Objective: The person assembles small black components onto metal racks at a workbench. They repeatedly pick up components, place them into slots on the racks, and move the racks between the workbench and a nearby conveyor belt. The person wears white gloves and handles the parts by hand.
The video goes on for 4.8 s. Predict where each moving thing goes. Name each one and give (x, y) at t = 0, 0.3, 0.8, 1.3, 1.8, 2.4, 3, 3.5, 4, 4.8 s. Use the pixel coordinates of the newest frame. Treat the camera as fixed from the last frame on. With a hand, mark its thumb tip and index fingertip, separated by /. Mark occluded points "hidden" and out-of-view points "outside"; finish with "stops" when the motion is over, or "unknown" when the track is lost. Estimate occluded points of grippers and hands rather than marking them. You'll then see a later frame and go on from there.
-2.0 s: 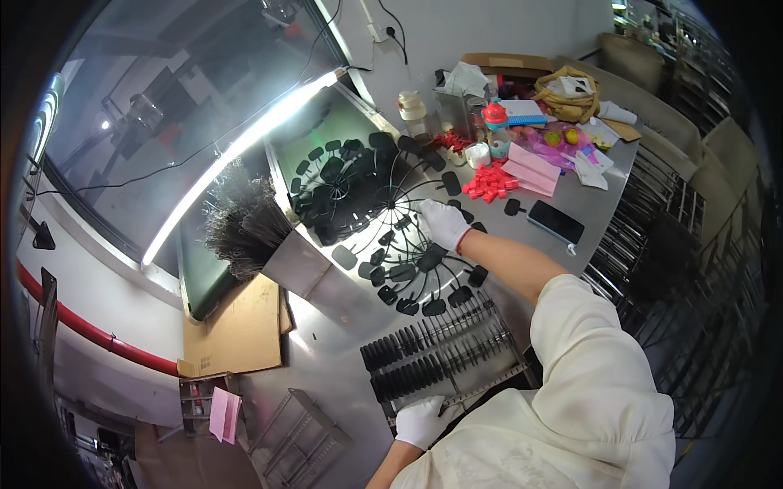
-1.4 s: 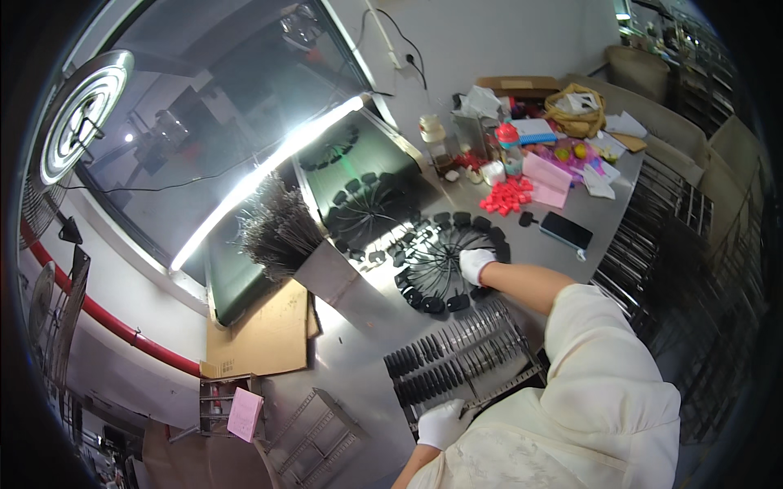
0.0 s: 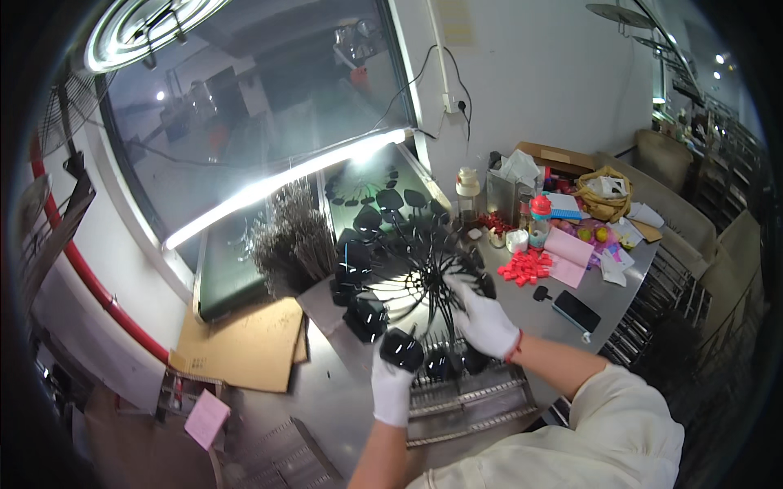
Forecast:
black spoked wheel of lenses: (426, 281) (428, 359) (382, 391) (375, 424) (370, 420) (340, 404) (387, 397) (391, 394) (394, 388) (346, 346)
left hand: (420, 362)/(409, 346) (454, 388)/(447, 354) (429, 414)/(417, 356) (381, 484)/(378, 410) (398, 471)/(407, 406) (383, 422)/(378, 373) (396, 433)/(410, 377) (399, 419)/(394, 350) (412, 398)/(403, 326) (349, 323)/(314, 263)
right hand: (457, 310)/(450, 277) (465, 400)/(460, 357) (422, 439)/(416, 393) (436, 354)/(417, 328) (491, 347)/(479, 339) (520, 347)/(508, 345) (509, 350)/(494, 350) (496, 372)/(490, 368) (479, 367)/(469, 353) (526, 316)/(517, 307)

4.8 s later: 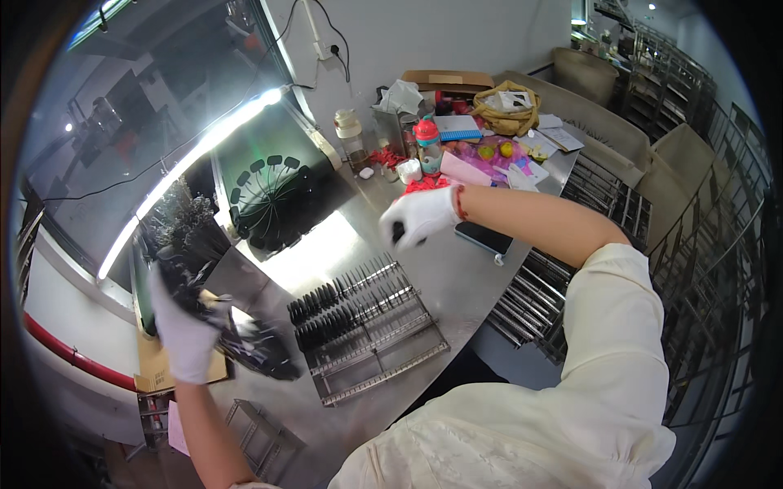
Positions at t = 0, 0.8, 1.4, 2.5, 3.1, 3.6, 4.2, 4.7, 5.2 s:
black spoked wheel of lenses: (223, 320) (213, 358) (278, 314) (284, 286) (283, 336) (334, 310) (340, 303) (352, 293) (379, 320)
stack of black lenses: hidden hidden hidden hidden hidden hidden (356, 349) (370, 356) (378, 367)
left hand: (221, 299)/(175, 254) (216, 344)/(210, 321) (313, 287)/(273, 249) (393, 273)/(338, 214) (331, 309)/(256, 262) (358, 306)/(272, 248) (350, 305)/(309, 244) (344, 308)/(366, 255) (359, 323)/(400, 308)
right hand: (405, 249)/(395, 241) (443, 249)/(429, 242) (321, 299)/(307, 261) (281, 327)/(272, 320) (315, 340)/(299, 332) (345, 341)/(330, 348) (349, 347)/(341, 353) (368, 377)/(353, 359) (389, 358)/(356, 361)

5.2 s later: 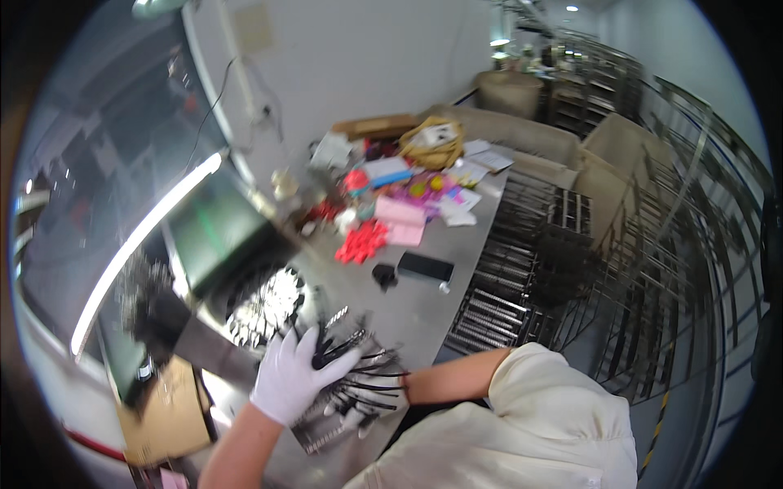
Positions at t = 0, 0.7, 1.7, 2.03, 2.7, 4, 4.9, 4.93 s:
black spoked wheel of lenses: (333, 367) (434, 70) hidden hidden hidden hidden hidden hidden
stack of black lenses: (348, 410) (362, 421) (333, 439) (343, 433) (292, 407) (314, 458) (312, 453) (307, 458)
left hand: (317, 373)/(348, 353) (371, 238)/(362, 227) (356, 444)/(369, 434) (357, 440)/(360, 424) (302, 457)/(305, 446) (302, 437)/(288, 421) (306, 432)/(290, 413) (301, 435)/(287, 419)
right hand: (353, 400)/(325, 408) (340, 411)/(334, 412) (338, 450)/(312, 431) (354, 450)/(319, 422) (306, 420)/(284, 400) (352, 401)/(325, 387) (349, 412)/(321, 380) (348, 411)/(321, 378)

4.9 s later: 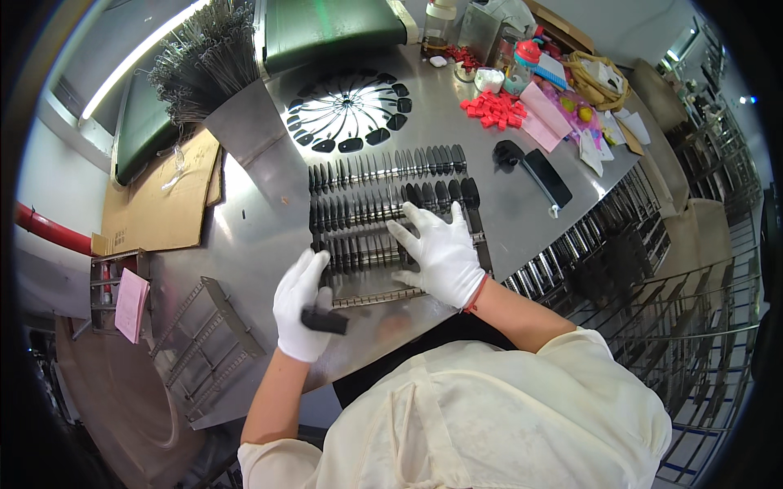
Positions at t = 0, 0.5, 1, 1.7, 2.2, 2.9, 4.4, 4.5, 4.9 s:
slotted metal lens rack: (398, 226) (398, 226) (398, 226) (398, 226) (398, 226) (388, 196) (410, 207) (416, 208) (404, 218)
stack of black lenses: (324, 322) (417, 308) (416, 251) hidden hidden hidden hidden hidden hidden
left hand: (332, 287)/(325, 257) (428, 328)/(434, 329) (365, 271)/(349, 228) (418, 285)/(418, 231) (447, 279)/(449, 228) (357, 217)/(327, 150) (175, 103)/(170, 94) (171, 103)/(166, 94) (127, 256)/(134, 248)
right hand: (398, 279)/(392, 223) (421, 328)/(404, 284) (413, 263)/(403, 244) (441, 269)/(427, 242) (473, 265)/(468, 219) (472, 241)/(474, 218) (483, 261)/(487, 238) (484, 260)/(488, 238) (490, 270)/(493, 240)

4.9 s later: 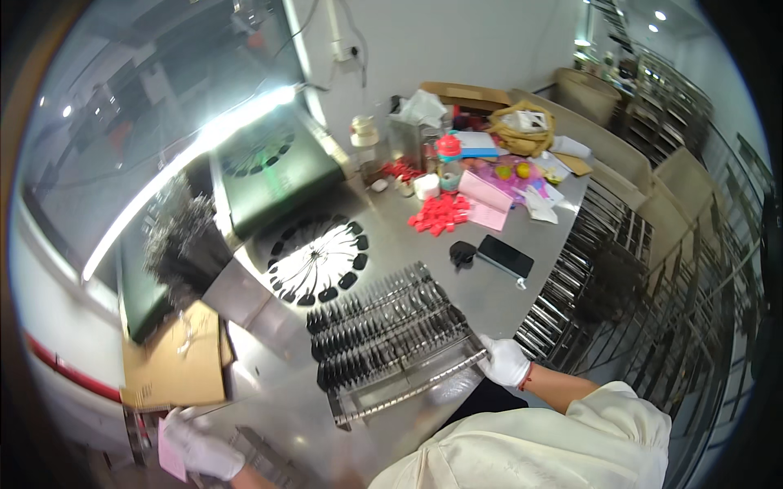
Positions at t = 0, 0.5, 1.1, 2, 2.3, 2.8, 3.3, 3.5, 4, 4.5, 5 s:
black spoked wheel of lenses: (257, 149) (257, 149) (257, 149) (257, 149) (257, 149) (257, 149) (257, 149) (257, 149) (257, 149) (257, 149) (291, 224)
slotted metal lens rack: (391, 342) (404, 331) (420, 325) (410, 334) (398, 337) (397, 335) (383, 346) (372, 350) (372, 347) (390, 344) (390, 344)
thin metal rods: hidden (280, 410) (315, 397) (302, 403) (297, 405) (301, 399) hidden hidden hidden hidden hidden
left hand: (174, 419)/(178, 412) (238, 415)/(252, 413) (255, 397)/(267, 398) (288, 391)/(303, 395) (286, 394)/(303, 392) (289, 389)/(300, 390) (310, 397)/(317, 388) (312, 401)/(322, 397) (338, 416)/(319, 395) (337, 412)/(327, 398) (352, 429)/(340, 409)
right hand: (478, 358)/(473, 332) (494, 339)/(484, 319) (510, 327)/(501, 309) (500, 321)/(489, 302) (490, 330)/(478, 309) (487, 332)/(478, 312) (469, 346)/(465, 320) (452, 346)/(453, 333) (448, 343)/(455, 336) (330, 227)/(331, 226) (311, 231)/(314, 232)

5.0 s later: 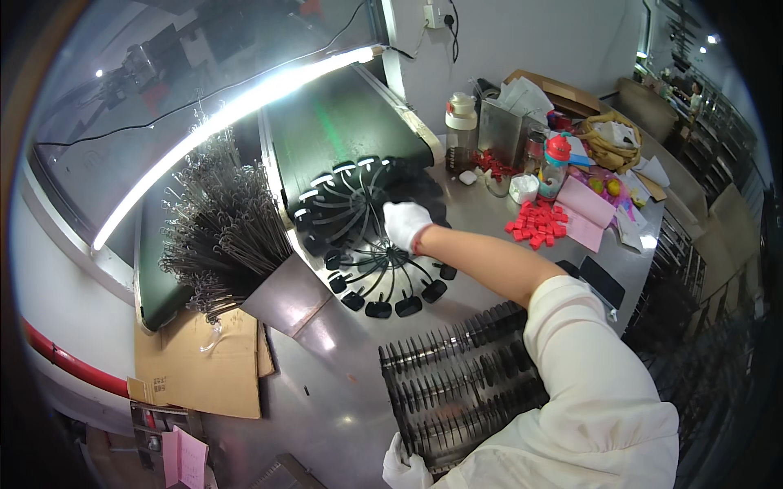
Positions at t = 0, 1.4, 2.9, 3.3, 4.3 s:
black spoked wheel of lenses: (367, 205) (508, 382) outside outside (415, 388)
left hand: (412, 459)/(401, 436) (508, 418)/(508, 386) outside/(442, 470) outside/(421, 459) (439, 458)/(433, 414)
right hand: (391, 218)/(393, 219) (485, 433)/(483, 420) (544, 407)/(529, 392) (570, 393)/(560, 395) (520, 279)/(505, 246)

